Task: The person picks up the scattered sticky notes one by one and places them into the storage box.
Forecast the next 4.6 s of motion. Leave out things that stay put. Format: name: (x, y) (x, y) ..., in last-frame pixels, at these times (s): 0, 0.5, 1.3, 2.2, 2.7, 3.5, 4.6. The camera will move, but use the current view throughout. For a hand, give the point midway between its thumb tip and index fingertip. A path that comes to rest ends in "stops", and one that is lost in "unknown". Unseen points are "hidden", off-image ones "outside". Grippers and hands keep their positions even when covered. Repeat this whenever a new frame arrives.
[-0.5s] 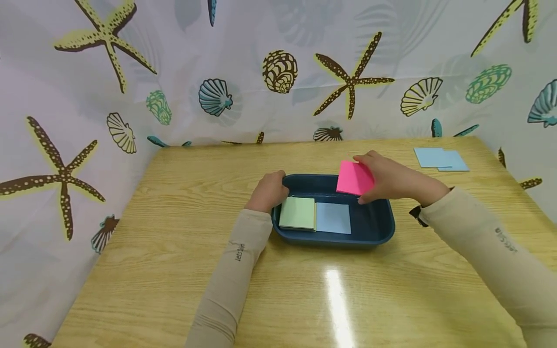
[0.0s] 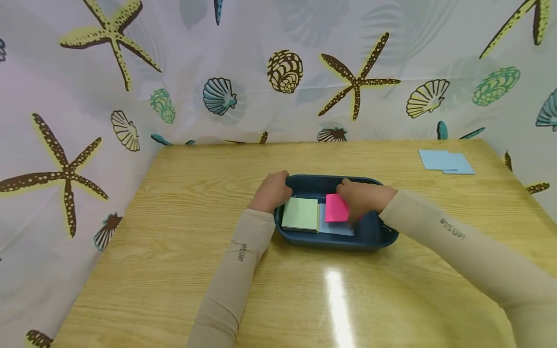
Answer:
pink sticky note pad: (339, 208) (332, 215) (334, 218) stops
light blue sticky note pad: (438, 159) (438, 159) (438, 159) (438, 159) (438, 159) (432, 157) (414, 142)
right hand: (342, 210) (336, 218) (334, 216) (368, 158) (421, 154) (429, 161) (407, 148)

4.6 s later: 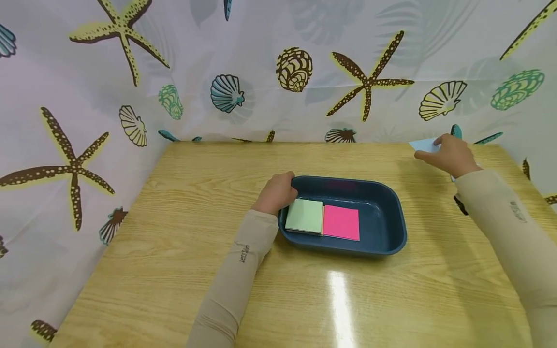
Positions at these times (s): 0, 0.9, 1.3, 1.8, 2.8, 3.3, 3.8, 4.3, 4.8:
light blue sticky note pad: (427, 146) (345, 211) (338, 221) (339, 223) stops
light blue sticky note pad: (470, 171) (470, 171) (470, 171) (470, 171) (470, 171) (470, 171) (456, 173) (460, 179) (456, 171)
right hand: (419, 152) (340, 209) (336, 221) (335, 220) (361, 162) (441, 167) (451, 174) (455, 174) (450, 171)

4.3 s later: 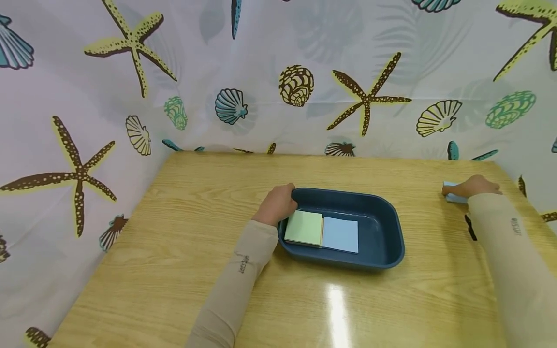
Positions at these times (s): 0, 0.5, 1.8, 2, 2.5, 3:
light blue sticky note pad: (456, 191) (452, 184) (340, 227) (337, 229) (336, 231) (340, 232)
right hand: (453, 188) (448, 185) (339, 226) stops

